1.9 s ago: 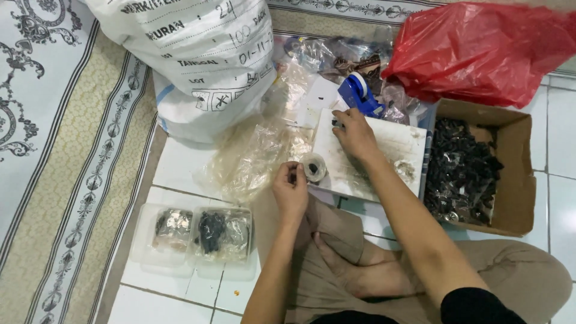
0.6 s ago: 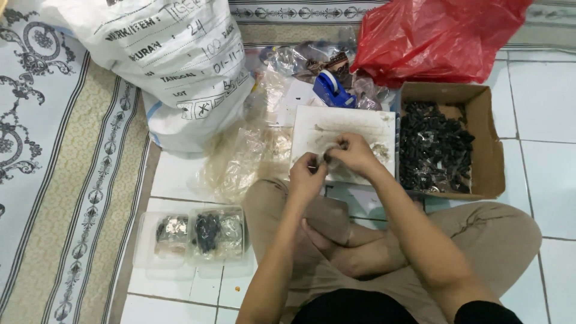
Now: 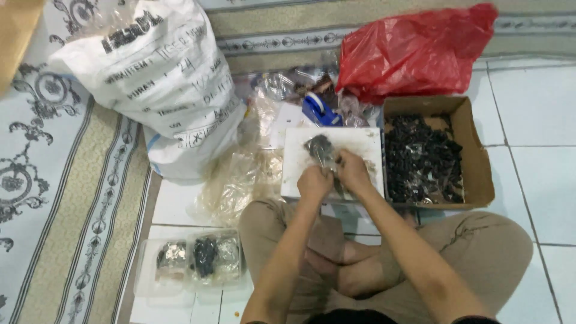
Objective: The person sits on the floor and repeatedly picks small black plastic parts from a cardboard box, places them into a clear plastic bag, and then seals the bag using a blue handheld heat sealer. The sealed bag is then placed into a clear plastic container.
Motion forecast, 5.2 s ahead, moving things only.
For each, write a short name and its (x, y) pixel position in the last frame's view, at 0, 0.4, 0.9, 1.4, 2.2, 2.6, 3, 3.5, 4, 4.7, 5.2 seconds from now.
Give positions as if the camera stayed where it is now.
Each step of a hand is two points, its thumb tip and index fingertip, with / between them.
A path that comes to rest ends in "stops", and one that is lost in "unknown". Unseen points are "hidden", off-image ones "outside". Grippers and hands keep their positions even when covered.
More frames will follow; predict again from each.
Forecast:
clear plastic bag of black parts: (321, 152) (324, 157) (333, 164) (330, 154) (322, 160) (328, 155) (328, 157) stops
left hand: (328, 174)/(322, 178) (312, 142)/(303, 145) (330, 151)/(323, 146) (323, 147)/(316, 126) (328, 189)/(317, 177) (311, 143)/(307, 134) (317, 188)/(319, 185) (326, 192)/(329, 182) (324, 201)/(326, 199) (325, 201)/(325, 190) (321, 178)/(321, 182)
right hand: (339, 167)/(336, 162) (340, 178)/(338, 171) (350, 181)/(344, 172) (349, 177)/(345, 170) (342, 182)/(331, 177) (346, 183)/(334, 173) (338, 188)/(332, 181) (345, 192)/(338, 174) (344, 201)/(340, 200) (339, 201)/(336, 182) (336, 173)/(339, 173)

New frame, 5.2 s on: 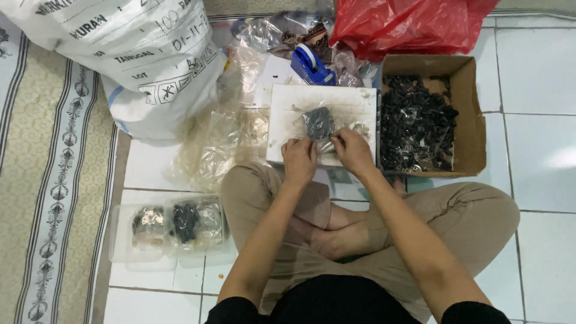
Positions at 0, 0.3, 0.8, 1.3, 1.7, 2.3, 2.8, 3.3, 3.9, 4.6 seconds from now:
strip of clear tape: hidden hidden hidden hidden (324, 63) (332, 68) (335, 80) (323, 134) (320, 136) hidden
left hand: (314, 144)/(314, 148) (326, 153)/(325, 142) (335, 160)/(327, 140) (335, 159)/(326, 138) (334, 160)/(326, 138) (334, 160)/(325, 138) (336, 161)/(326, 141) (334, 167)/(325, 147) (335, 171)/(326, 147) (331, 173)/(323, 147)
right hand: (330, 139)/(333, 139) (329, 137)/(332, 131) (330, 69)/(331, 69) (323, 69)/(324, 72) (323, 66)/(327, 71) (328, 76)/(334, 67) (332, 86)/(338, 78) (321, 138)/(327, 130) (319, 139)/(325, 134) (314, 141)/(337, 126)

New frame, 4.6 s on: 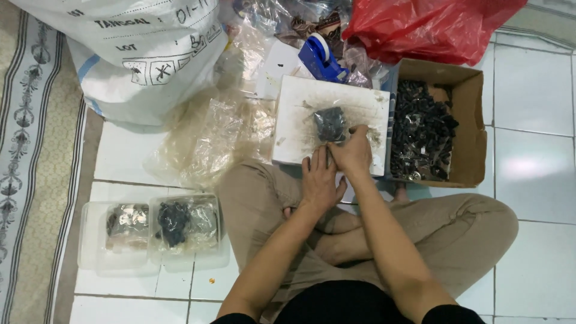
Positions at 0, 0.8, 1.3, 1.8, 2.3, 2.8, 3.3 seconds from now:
clear plastic bag of black parts: (329, 124) (345, 142) (344, 146) (341, 147) (338, 147) (339, 141) (215, 222)
left hand: (341, 180)/(336, 153) (334, 136)/(342, 136) (332, 142)/(325, 146) (324, 150)/(314, 127) (341, 163)/(336, 136) (320, 151)/(317, 141) (204, 245)/(180, 235)
right hand: (327, 145)/(352, 132) (356, 137)/(366, 126) (347, 144)/(354, 130) (357, 144)/(369, 122) (330, 166)/(344, 135) (345, 132)/(353, 123) (225, 205)/(219, 193)

